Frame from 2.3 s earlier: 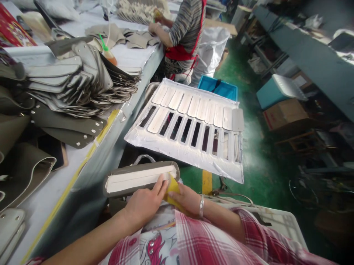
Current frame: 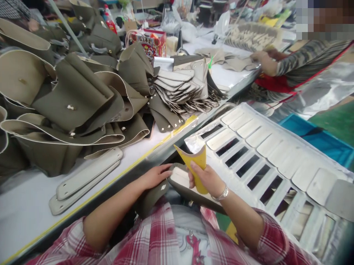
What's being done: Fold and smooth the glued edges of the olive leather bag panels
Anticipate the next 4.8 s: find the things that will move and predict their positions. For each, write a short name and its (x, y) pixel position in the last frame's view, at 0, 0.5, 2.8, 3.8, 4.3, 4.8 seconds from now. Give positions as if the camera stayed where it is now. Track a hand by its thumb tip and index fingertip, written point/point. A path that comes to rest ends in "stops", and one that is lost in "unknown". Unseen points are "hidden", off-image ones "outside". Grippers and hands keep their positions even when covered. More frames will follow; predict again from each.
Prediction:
yellow plastic scraper: (196, 164) hidden (240, 196) stops
olive oblong panel with metal studs: (152, 198) (144, 200) (208, 188) (208, 186) (203, 187) (204, 186)
left hand: (172, 171)/(175, 165) (161, 171)/(161, 169) (189, 173)/(180, 167) (176, 167)/(174, 159) (173, 168)/(173, 159) (174, 168)/(175, 158)
right hand: (188, 161)/(187, 173) (249, 192)/(252, 190) (244, 206)/(249, 217) unknown

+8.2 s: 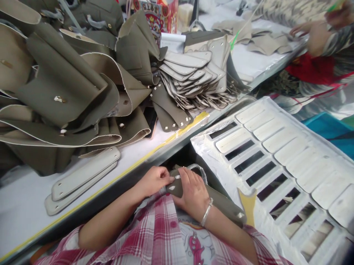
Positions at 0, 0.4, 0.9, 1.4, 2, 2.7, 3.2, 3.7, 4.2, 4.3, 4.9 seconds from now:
olive leather bag body with handle: (215, 191) (213, 195) (212, 195) (212, 191) (213, 190) (211, 194) (212, 197) (209, 196) (209, 196) (210, 194) (212, 192)
left hand: (175, 179)/(168, 182) (174, 181)/(167, 181) (173, 184)/(167, 179) (172, 181)/(167, 182) (172, 180)/(166, 182) (172, 184)/(165, 185) (171, 185)/(164, 189) (172, 184)/(163, 185) (170, 186)/(164, 189) (170, 186)/(165, 189) (176, 178)/(178, 171)

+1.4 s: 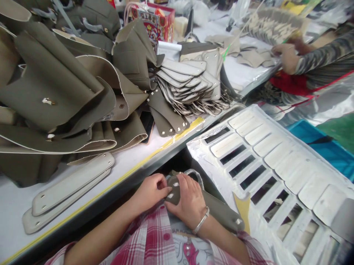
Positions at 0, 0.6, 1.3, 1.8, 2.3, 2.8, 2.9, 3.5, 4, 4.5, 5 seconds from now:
olive leather bag body with handle: (211, 197) (212, 197) (211, 201) (211, 204) (209, 203) (209, 202) (209, 201) (212, 199) (213, 199) (216, 200) (219, 205)
left hand: (170, 188)/(166, 189) (171, 187)/(164, 189) (170, 192)/(163, 193) (170, 193)/(162, 197) (170, 192)/(161, 193) (169, 194)/(162, 197) (169, 193)/(163, 197) (175, 185)/(176, 177) stops
right hand: (168, 198)/(176, 176) (169, 199)/(179, 177) (166, 201)/(178, 178) (165, 201)/(178, 179) (163, 200)/(177, 177) (168, 198)/(176, 177) (169, 198)/(177, 177) (166, 201)/(176, 176) (173, 205)/(180, 179) stops

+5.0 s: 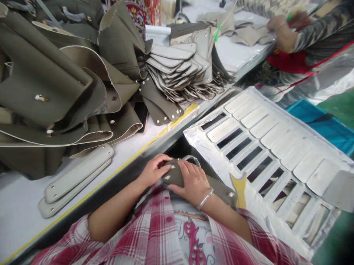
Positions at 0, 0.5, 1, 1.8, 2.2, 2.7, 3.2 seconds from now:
olive leather bag body with handle: (211, 180) (193, 170) (196, 171) (196, 168) (197, 171) (200, 176) (205, 176)
olive oblong panel with metal studs: (198, 185) (191, 184) (192, 184) (192, 182) (195, 185) (197, 189) (202, 190)
left hand: (171, 166)/(173, 161) (178, 192)/(186, 161) (182, 195)/(193, 168) (181, 197)/(193, 168) (192, 195)/(196, 171) (193, 199)/(196, 174) (193, 200)/(199, 172)
right hand: (170, 185)/(178, 162) (194, 201)/(200, 172) (194, 201)/(202, 172) (194, 197)/(199, 174) (192, 199)/(199, 173) (196, 203)/(203, 176) (207, 207)/(213, 178)

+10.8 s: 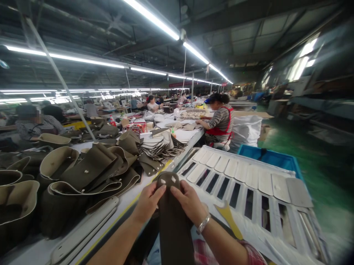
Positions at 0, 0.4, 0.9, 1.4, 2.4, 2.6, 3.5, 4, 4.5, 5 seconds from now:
olive leather bag body with handle: (173, 219) (166, 219) (163, 223) (159, 223) (149, 225) (150, 226) (147, 221) (150, 226) (148, 218) (147, 219)
olive oblong panel with metal studs: (175, 225) (168, 223) (165, 228) (160, 229) (149, 236) (148, 237) (147, 224) (145, 234) (148, 220) (146, 222)
left hand: (166, 186)/(168, 190) (163, 186)/(166, 188) (159, 189)/(162, 193) (155, 191)/(152, 182) (150, 191)/(159, 183) (151, 189)/(159, 181) (150, 183)/(157, 180) (152, 185)/(157, 182) (134, 177)/(152, 178) (144, 182)/(150, 179)
right hand: (172, 187)/(176, 190) (168, 190)/(174, 191) (161, 192)/(159, 184) (159, 190)/(161, 190) (154, 209)/(150, 212) (158, 216)/(151, 217) (153, 191)/(151, 186) (151, 210)/(148, 212) (153, 182)/(154, 184) (150, 181)/(155, 181)

